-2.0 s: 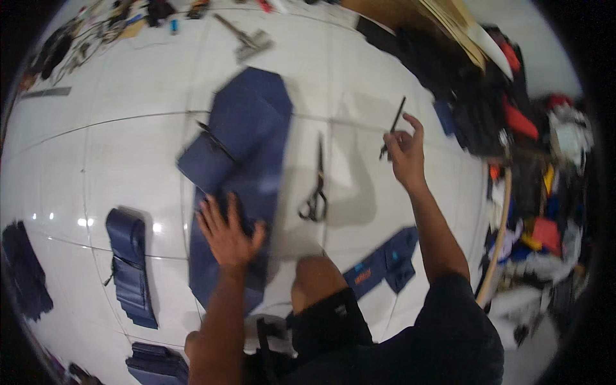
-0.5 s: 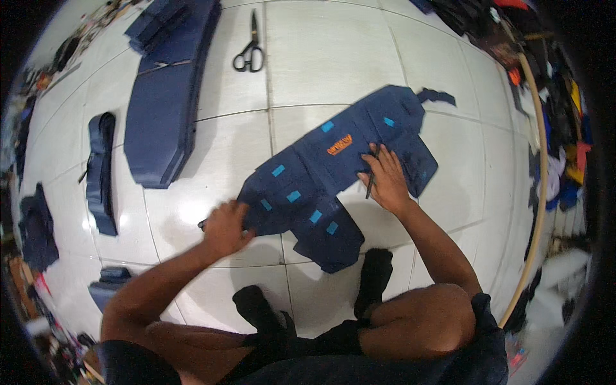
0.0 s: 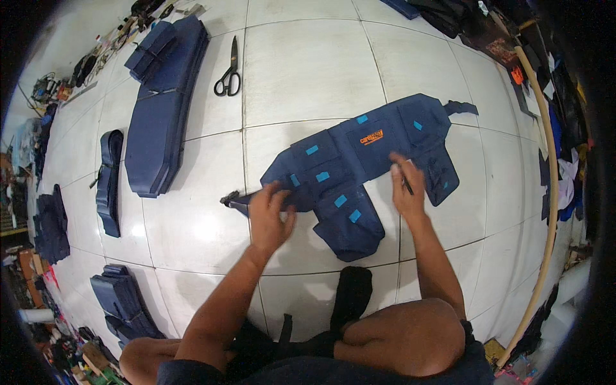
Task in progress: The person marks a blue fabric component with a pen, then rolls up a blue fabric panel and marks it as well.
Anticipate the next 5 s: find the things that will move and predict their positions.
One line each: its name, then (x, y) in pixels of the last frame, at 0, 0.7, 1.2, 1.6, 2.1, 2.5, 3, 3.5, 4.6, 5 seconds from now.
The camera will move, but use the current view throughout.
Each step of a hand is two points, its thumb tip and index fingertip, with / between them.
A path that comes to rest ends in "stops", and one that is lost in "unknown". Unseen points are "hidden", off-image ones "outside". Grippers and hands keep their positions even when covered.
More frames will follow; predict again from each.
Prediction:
black pen: (404, 179) (432, 205) (377, 229) (340, 245) (327, 247) (333, 259) (361, 237) (373, 260) outside outside
navy tool belt with orange logo: (356, 157) (343, 163) (345, 161) (337, 165) (324, 172) (324, 172) (328, 169) stops
left hand: (287, 212)/(283, 196) (309, 247)/(309, 243) (282, 221)/(273, 206) (258, 205)/(249, 182) (237, 198)/(227, 178) (237, 198)/(225, 180) (226, 189)/(221, 185) (230, 207)/(230, 204) outside outside
right hand: (384, 175)/(386, 167) (431, 199)/(417, 204) (369, 226)/(372, 220) (328, 250)/(333, 241) (318, 256)/(317, 246) (326, 254)/(327, 249) (353, 232)/(351, 228) (362, 255)/(362, 255) outside outside

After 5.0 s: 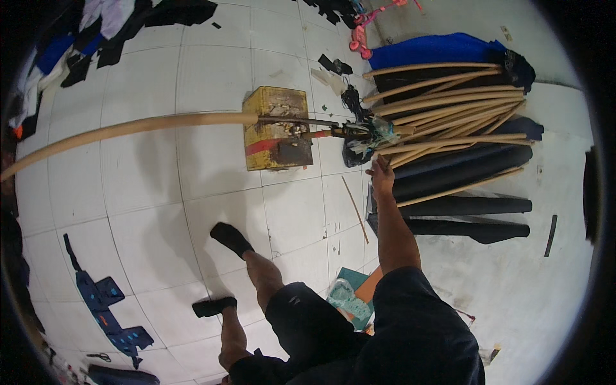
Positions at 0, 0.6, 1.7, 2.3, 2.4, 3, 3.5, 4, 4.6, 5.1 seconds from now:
black pen: (375, 166) (372, 157) (364, 187) (202, 276) (177, 287) (111, 337) (113, 344) (117, 342) (112, 341) (112, 342)
small piece of light blue tape: hidden hidden (354, 172) (202, 276) (179, 283) (119, 333) stops
left hand: (237, 380)/(235, 377) (226, 367)/(230, 364) (230, 352)/(230, 353) (227, 363)/(224, 360) outside unknown
right hand: (374, 161)/(377, 156) (365, 153)/(365, 154) (356, 174)/(356, 176) (201, 290)/(203, 284) (177, 300)/(176, 291) (117, 344)/(116, 338) stops

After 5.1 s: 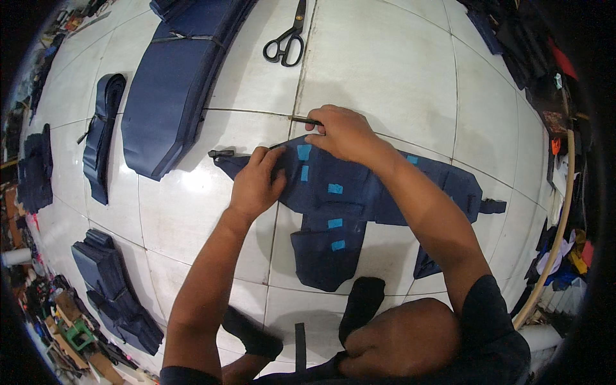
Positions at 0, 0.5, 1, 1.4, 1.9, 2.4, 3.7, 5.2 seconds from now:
black pen: (310, 121) (311, 135) (345, 183) (369, 175) (344, 182) (335, 166) (332, 170) (337, 172)
left hand: (280, 173)/(281, 150) (283, 176)/(282, 157) (316, 211)/(312, 189) (280, 200)/(272, 178) (287, 192)/(279, 179) (287, 183)/(294, 158) stops
right hand: (308, 150)/(315, 131) (308, 146)/(318, 138) (340, 176)/(328, 187) (333, 168)/(335, 162) (322, 178)/(322, 170) (312, 166)/(313, 158) (310, 169)/(312, 160) (313, 172)/(314, 163)

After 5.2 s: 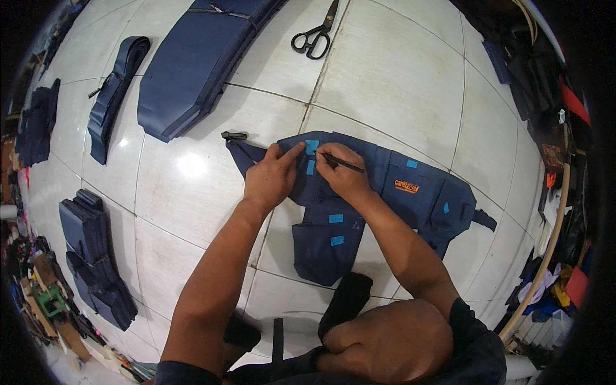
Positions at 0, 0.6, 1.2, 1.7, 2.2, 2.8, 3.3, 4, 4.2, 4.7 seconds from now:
black pen: (342, 163) (399, 150) (373, 174) (369, 176) (371, 176) (371, 176) (371, 176) (394, 191) (370, 185) (357, 177)
left hand: (293, 165)/(300, 145) (293, 167)/(292, 145) (332, 184)/(337, 160) (333, 184)/(337, 160) (333, 183)/(338, 160) (333, 183)/(337, 160) (333, 184)/(337, 160) (320, 187)/(324, 162) stops
right hand: (319, 159)/(321, 151) (369, 139)/(371, 137) (351, 165)/(356, 158) (350, 164)/(353, 158) (351, 164)/(355, 158) (350, 164)/(354, 158) (351, 164)/(355, 158) (377, 179)/(382, 173) (349, 173)/(353, 165) (342, 167)/(346, 161)

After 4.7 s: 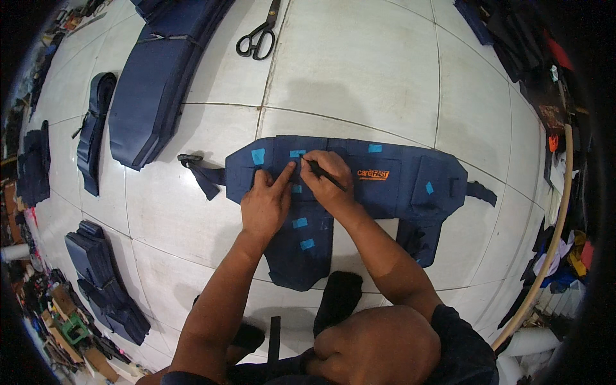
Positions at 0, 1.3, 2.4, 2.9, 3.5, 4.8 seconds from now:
black pen: (323, 173) (390, 172) (392, 176) (440, 189) (434, 193) (421, 193)
left hand: (288, 188)/(291, 165) (355, 179)/(355, 155) (355, 179)/(355, 154) (346, 170)/(337, 151) (396, 191)/(394, 172) (395, 193)/(398, 169)
right hand: (305, 165)/(309, 158) (371, 160)/(374, 154) (373, 161)/(376, 157) (423, 167)/(427, 162) (417, 177)/(420, 173) (406, 180)/(410, 175)

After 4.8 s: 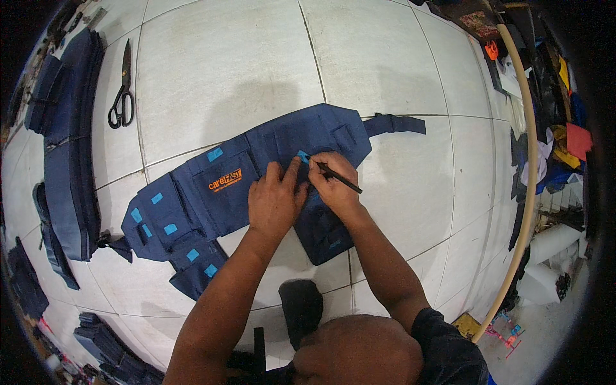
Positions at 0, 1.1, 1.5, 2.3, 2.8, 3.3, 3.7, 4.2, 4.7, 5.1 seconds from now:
black pen: (335, 175) (347, 198) (344, 195) (338, 195) (343, 192) (337, 192) (338, 193) (350, 197) (362, 198) (344, 201)
left hand: (304, 188)/(297, 161) (294, 169)/(285, 169) (291, 179)/(290, 169) (305, 184)/(300, 166) (304, 185)/(300, 168) (304, 184)/(301, 168) (304, 184)/(300, 168) (304, 187)/(300, 168) (296, 188)/(289, 170) (296, 181)/(295, 168)
right hand: (311, 168)/(314, 162) (323, 184)/(325, 175) (320, 181)/(322, 175) (318, 184)/(319, 177) (317, 185)/(321, 178) (316, 183)/(318, 177) (317, 185)/(320, 178) (329, 183)/(331, 180) (337, 186)/(340, 180) (322, 189)/(324, 182)

